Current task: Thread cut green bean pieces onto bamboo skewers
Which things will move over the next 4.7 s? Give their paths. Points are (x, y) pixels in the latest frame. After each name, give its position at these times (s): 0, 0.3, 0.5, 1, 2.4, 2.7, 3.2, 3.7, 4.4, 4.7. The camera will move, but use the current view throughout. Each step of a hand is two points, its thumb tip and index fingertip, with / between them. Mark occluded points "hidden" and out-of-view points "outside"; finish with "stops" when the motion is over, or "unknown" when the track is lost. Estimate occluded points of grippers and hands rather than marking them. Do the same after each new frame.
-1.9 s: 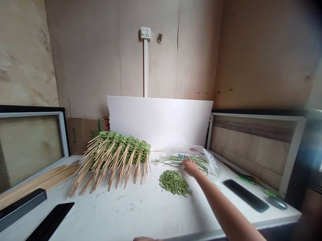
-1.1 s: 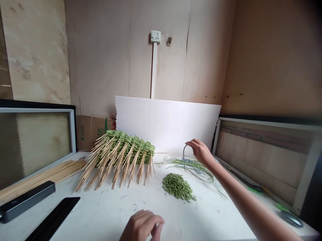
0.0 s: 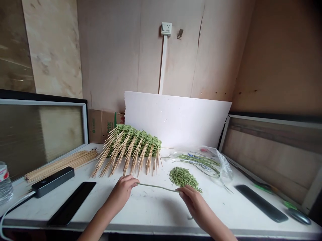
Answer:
long green bean: (158, 187) (133, 193) (134, 191) (138, 181) (133, 183) (131, 182) (131, 180) (130, 182) (128, 185) (128, 184)
left hand: (132, 184)/(140, 186) (159, 206)/(162, 192) (159, 204)/(163, 208) (146, 192)/(148, 195) (163, 205)/(161, 214) (161, 202)/(163, 206) (159, 203)/(161, 201) (160, 206)/(161, 207) (161, 212)/(164, 220) (159, 202)/(163, 205)
right hand: (181, 193)/(175, 194) (168, 204)/(163, 199) (167, 209)/(161, 202) (175, 203)/(170, 199) (164, 209)/(161, 213) (169, 199)/(168, 199) (167, 205)/(166, 196) (168, 205)/(165, 202) (169, 209)/(169, 213) (178, 189)/(176, 189)

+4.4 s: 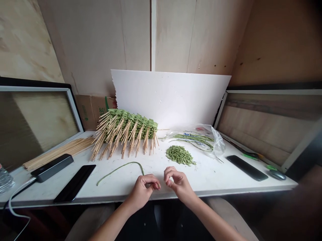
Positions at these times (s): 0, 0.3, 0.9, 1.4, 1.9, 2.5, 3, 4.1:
left hand: (159, 183)/(161, 189) (156, 176)/(161, 178) (157, 177)/(159, 176) (157, 178)/(159, 178) (157, 183)/(161, 187) (155, 176)/(158, 179) (155, 177)/(157, 176) (159, 183)/(159, 175)
right hand: (164, 180)/(165, 184) (174, 164)/(172, 164) (177, 164)/(173, 168) (164, 178)/(159, 178) (162, 181)/(161, 187) (176, 163)/(174, 163) (177, 164)/(174, 167) (160, 180)/(158, 182)

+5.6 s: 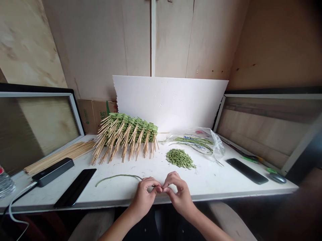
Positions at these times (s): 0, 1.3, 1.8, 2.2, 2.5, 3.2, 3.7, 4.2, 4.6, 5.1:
long green bean: (126, 175) (122, 175) (123, 176) (124, 178) (124, 180) (127, 184) (126, 184) (127, 185) (121, 185) (121, 185)
left hand: (160, 186)/(161, 192) (158, 182)/(161, 183) (158, 183)/(159, 178) (157, 182)/(159, 182) (158, 182)/(160, 183) (160, 187)/(160, 196) (157, 183)/(159, 190) (160, 187)/(159, 196) (156, 180)/(161, 183) (156, 180)/(160, 182)
right hand: (163, 187)/(164, 190) (175, 165)/(174, 170) (162, 180)/(162, 184) (162, 183)/(162, 182) (161, 185)/(161, 185) (160, 188)/(162, 192) (161, 186)/(161, 186) (161, 187)/(163, 192) (175, 167)/(172, 168) (174, 173)/(174, 173)

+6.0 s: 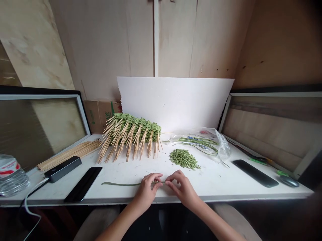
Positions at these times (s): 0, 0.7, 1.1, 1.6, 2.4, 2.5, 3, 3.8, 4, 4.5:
left hand: (160, 182)/(163, 177) (163, 185)/(165, 193) (163, 186)/(164, 195) (160, 178)/(161, 183) (158, 179)/(162, 172) (158, 180)/(162, 173) (161, 181)/(162, 182) stops
right hand: (166, 181)/(166, 183) (168, 186)/(166, 191) (163, 190)/(166, 195) (179, 168)/(178, 169) (166, 180)/(165, 177) (164, 182)/(163, 180) (165, 183)/(163, 183) (179, 167)/(179, 168) (179, 167)/(178, 169) (179, 167)/(175, 168)

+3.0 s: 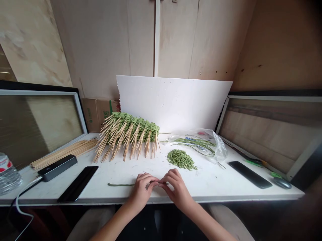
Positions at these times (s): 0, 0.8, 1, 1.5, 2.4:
right hand: (162, 184)/(160, 183) (176, 168)/(176, 169) (177, 168)/(175, 169) (176, 167)/(173, 168) (163, 181)/(161, 180)

